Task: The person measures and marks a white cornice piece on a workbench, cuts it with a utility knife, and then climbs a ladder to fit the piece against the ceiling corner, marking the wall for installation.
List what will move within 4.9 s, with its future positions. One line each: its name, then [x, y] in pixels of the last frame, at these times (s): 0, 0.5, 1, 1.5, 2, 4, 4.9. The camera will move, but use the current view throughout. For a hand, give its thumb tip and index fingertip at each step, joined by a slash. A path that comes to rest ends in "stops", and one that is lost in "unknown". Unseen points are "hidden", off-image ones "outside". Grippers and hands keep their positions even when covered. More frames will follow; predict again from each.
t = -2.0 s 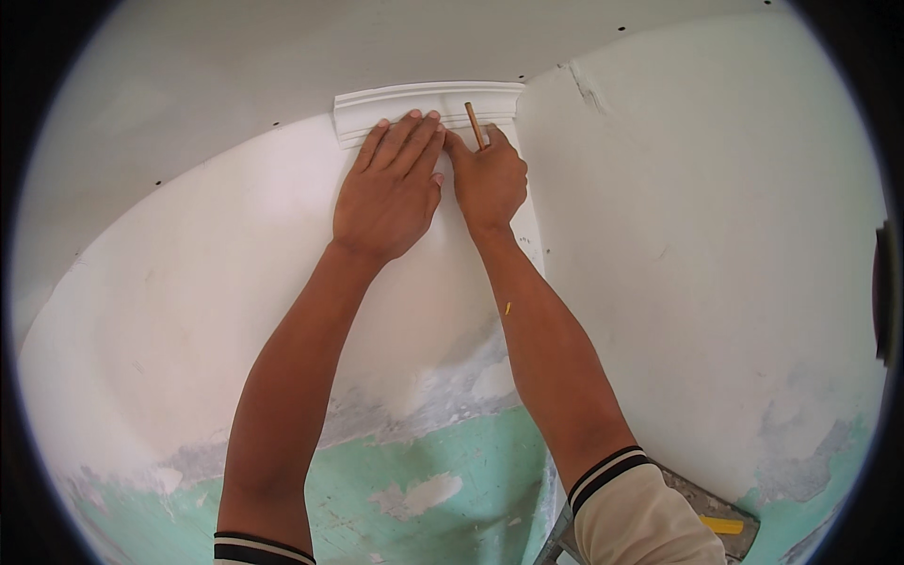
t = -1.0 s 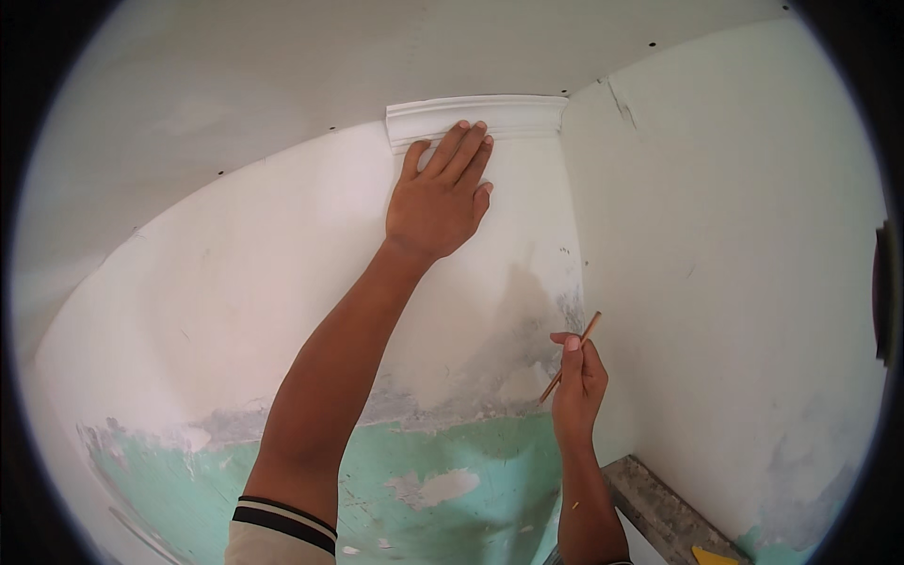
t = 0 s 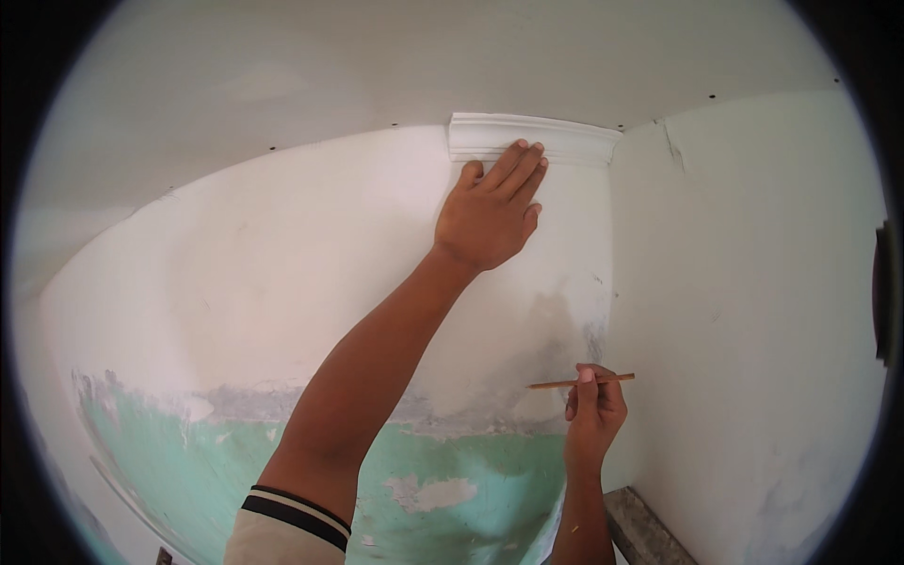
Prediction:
wooden pencil: [581, 381] [586, 371] [601, 311] [603, 262] [604, 232] [600, 169] [596, 174]
left hand: [535, 205]/[540, 167] [537, 205]/[540, 166] [540, 207]/[542, 165] [542, 205]/[540, 164] [549, 201]/[543, 159] [539, 205]/[542, 167] [472, 141]/[451, 137]
right hand: [588, 372]/[579, 370] [597, 357]/[583, 366] [608, 285]/[594, 315] [604, 232]/[588, 243] [594, 191]/[583, 208] [558, 167]/[602, 167] [556, 166]/[603, 166]

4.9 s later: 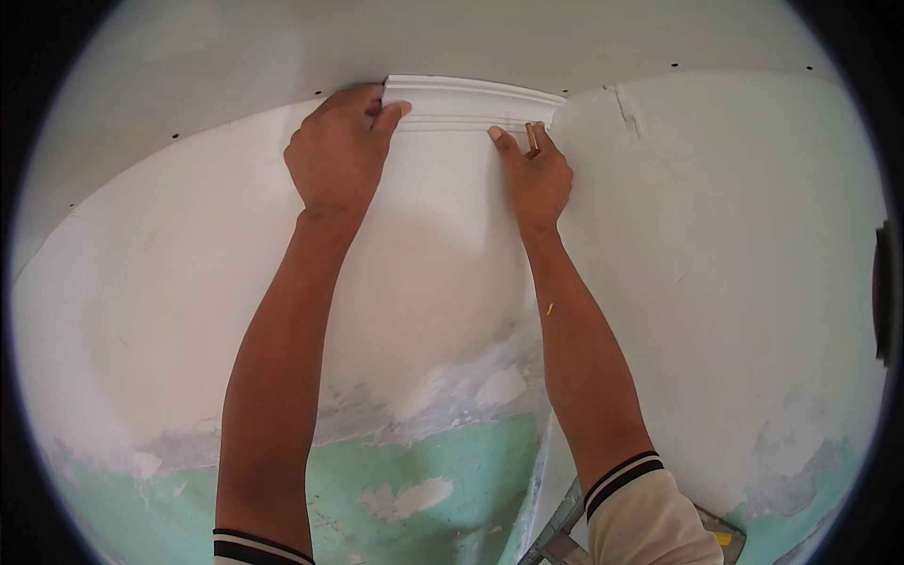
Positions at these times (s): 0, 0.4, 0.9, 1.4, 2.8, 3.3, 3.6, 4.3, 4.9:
wooden pencil: [533, 140] [532, 138] [532, 138] [532, 138] [568, 149] [558, 149] [516, 154] [587, 143] [579, 127]
left hand: [404, 107]/[378, 105] [401, 104]/[377, 104] [407, 102]/[374, 102] [436, 153]/[455, 132] [461, 168]/[476, 128] [461, 168]/[477, 128] [458, 166]/[478, 119] stops
right hand: [491, 133]/[538, 132] [491, 133]/[539, 131] [492, 133]/[539, 135] [490, 133]/[537, 135] [577, 149]/[576, 149] [560, 154]/[558, 149] [518, 158]/[516, 153] [592, 148]/[589, 146] [577, 133]/[577, 128]

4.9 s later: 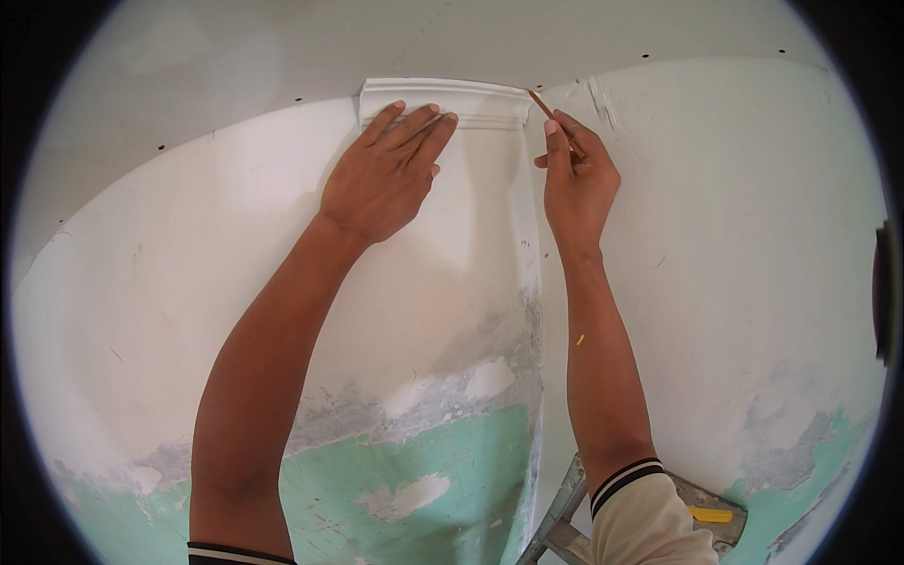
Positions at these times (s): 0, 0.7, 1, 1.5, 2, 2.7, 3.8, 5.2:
short white cornice piece: [445, 103] [447, 102] [448, 103] [449, 103] [450, 102] [448, 106] [438, 240] [575, 102]
wooden pencil: [555, 121] [478, 126] [462, 127] [529, 128] [520, 127] [546, 120] [541, 231] [649, 79]
left hand: [433, 164]/[450, 117] [433, 163]/[449, 120] [431, 166]/[442, 129] [435, 164]/[454, 118] [436, 163]/[454, 118] [417, 156]/[445, 120] [377, 218]/[376, 185] [611, 162]/[589, 117]
right hand: [553, 127]/[553, 122] [462, 136]/[471, 123] [446, 139]/[456, 125] [517, 133]/[521, 124] [502, 131]/[512, 123] [512, 118]/[528, 110] [521, 237]/[536, 216] [634, 79]/[642, 73]

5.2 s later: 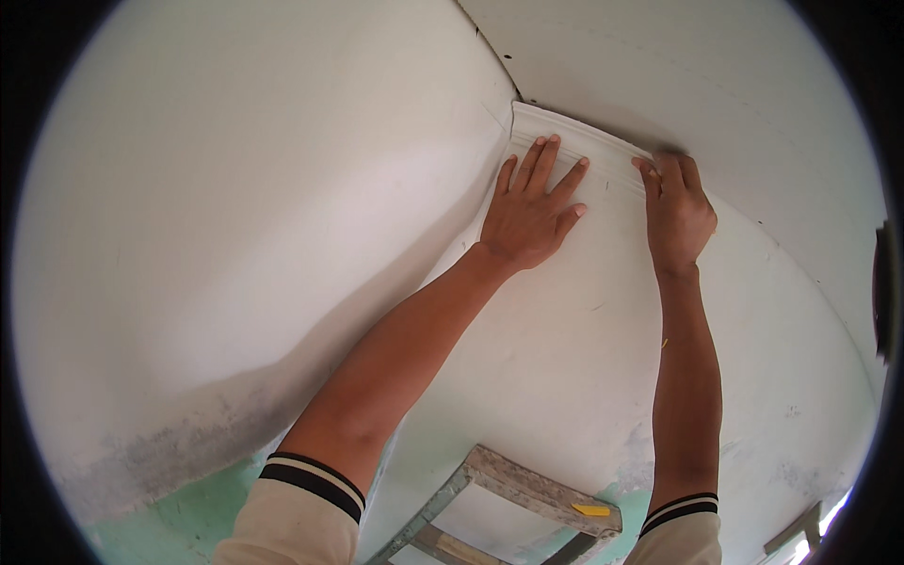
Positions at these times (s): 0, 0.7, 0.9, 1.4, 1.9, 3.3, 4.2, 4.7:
short white cornice piece: [583, 147] [598, 152] [602, 155] [602, 148] [600, 150] [529, 465] hidden hidden
wooden pencil: [658, 172] [695, 207] [697, 198] [698, 192] [691, 191] [601, 486] hidden hidden
left hand: [583, 208]/[583, 163] [587, 209]/[582, 163] [589, 210]/[583, 162] [588, 213]/[580, 163] [585, 210]/[576, 162] [484, 429]/[474, 432] outside outside
right hand: [646, 164]/[657, 165] [680, 197]/[685, 212] [684, 188]/[687, 202] [683, 180]/[690, 184] [678, 181]/[681, 197] [585, 482]/[596, 495] outside/[487, 553] [475, 548]/[483, 531]

